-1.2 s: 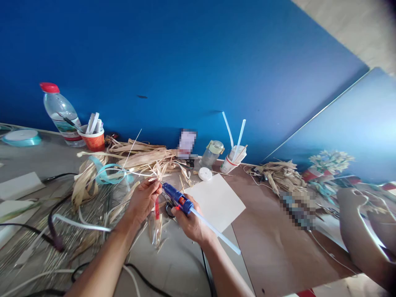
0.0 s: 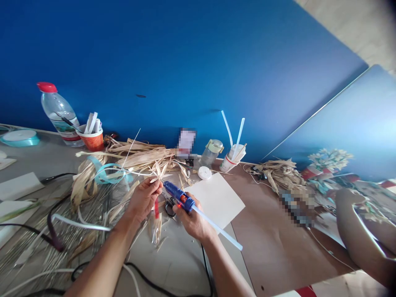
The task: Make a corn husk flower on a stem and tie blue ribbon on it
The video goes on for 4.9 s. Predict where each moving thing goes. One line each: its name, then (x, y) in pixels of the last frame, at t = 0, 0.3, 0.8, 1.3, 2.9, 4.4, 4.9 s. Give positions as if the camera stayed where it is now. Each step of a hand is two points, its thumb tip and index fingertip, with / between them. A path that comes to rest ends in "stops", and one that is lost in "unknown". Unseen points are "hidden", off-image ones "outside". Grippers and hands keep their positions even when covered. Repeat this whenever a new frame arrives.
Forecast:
blue hot glue gun: (179, 196) (182, 196) (205, 182) (207, 199) (212, 201) stops
corn husk flower: (158, 173) (157, 173) (158, 177) (160, 179) (166, 188) (174, 190) (178, 193)
left hand: (161, 181)/(159, 181) (161, 180)/(159, 180) (160, 183)/(156, 181) (161, 185)/(158, 184) (166, 193)/(163, 192) (174, 194)/(171, 196) (178, 195)/(176, 196)
right hand: (176, 205)/(181, 208) (178, 203)/(182, 207) (200, 187)/(200, 195) (210, 212)/(208, 196) unknown

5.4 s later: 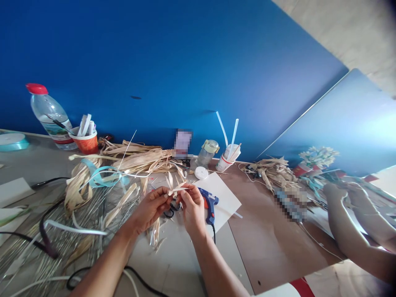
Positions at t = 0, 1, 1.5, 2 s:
right hand: (181, 190)/(182, 187) (185, 188)/(180, 191) (180, 190)/(177, 198) (183, 197)/(184, 191)

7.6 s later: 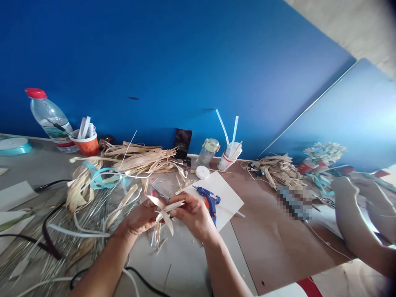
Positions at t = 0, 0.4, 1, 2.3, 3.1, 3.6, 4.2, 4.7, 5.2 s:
corn husk flower: (164, 211) (161, 221) (172, 229) (168, 217) (166, 205) (167, 207) (174, 198) (162, 190) (164, 188)
left hand: (165, 210)/(163, 211) (159, 221)/(161, 218) (173, 223)/(173, 232) (169, 222)/(172, 217) (168, 207)/(169, 204) (169, 209)/(171, 207) (171, 201)/(174, 202) (166, 192)/(166, 198) (165, 192)/(165, 192)
right hand: (170, 211)/(169, 204) (172, 215)/(167, 213) (173, 208)/(176, 217) (169, 215)/(169, 218) (165, 211)/(164, 207) (162, 210)/(169, 214) (171, 199)/(177, 202) (180, 197)/(179, 187) (188, 161)/(183, 160)

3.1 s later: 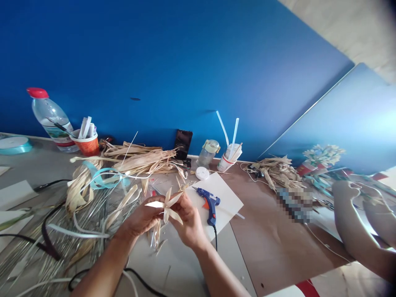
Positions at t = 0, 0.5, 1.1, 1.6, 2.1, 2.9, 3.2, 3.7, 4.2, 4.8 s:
corn husk flower: (166, 206) (167, 208) (174, 199) (163, 191) (164, 188) (162, 186) stops
left hand: (168, 208)/(169, 204) (169, 209)/(171, 207) (171, 202)/(174, 203) (166, 193)/(166, 198) (165, 193)/(165, 193) (163, 191)/(162, 192) stops
right hand: (165, 212)/(164, 208) (162, 210)/(169, 215) (172, 200)/(178, 203) (180, 197)/(179, 187) (188, 162)/(183, 161) (173, 142)/(192, 141) (174, 142)/(191, 141) (171, 141)/(191, 140) (183, 163)/(180, 162) (186, 156)/(182, 154)

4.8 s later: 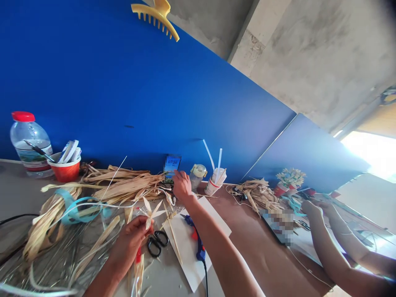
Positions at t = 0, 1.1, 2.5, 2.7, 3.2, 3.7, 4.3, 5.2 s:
right hand: (176, 181)/(171, 178) (174, 186)/(171, 184) (167, 190)/(166, 188) (169, 186)/(167, 185) (169, 187)/(166, 185) (168, 189)/(167, 187) (171, 186)/(168, 184) (178, 196)/(173, 193)

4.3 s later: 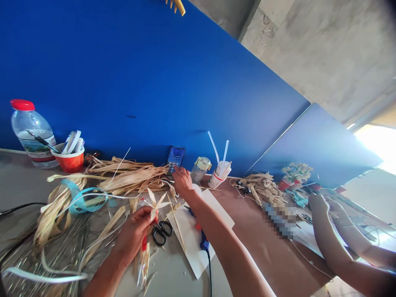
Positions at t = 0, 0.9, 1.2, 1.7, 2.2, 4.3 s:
corn husk flower: (155, 206) (155, 205) (155, 207) (157, 210) (160, 212) (166, 221)
right hand: (174, 178)/(172, 177) (182, 189)/(177, 185) (177, 217)/(176, 219) (166, 226)/(166, 220) (167, 225)/(165, 223) unknown

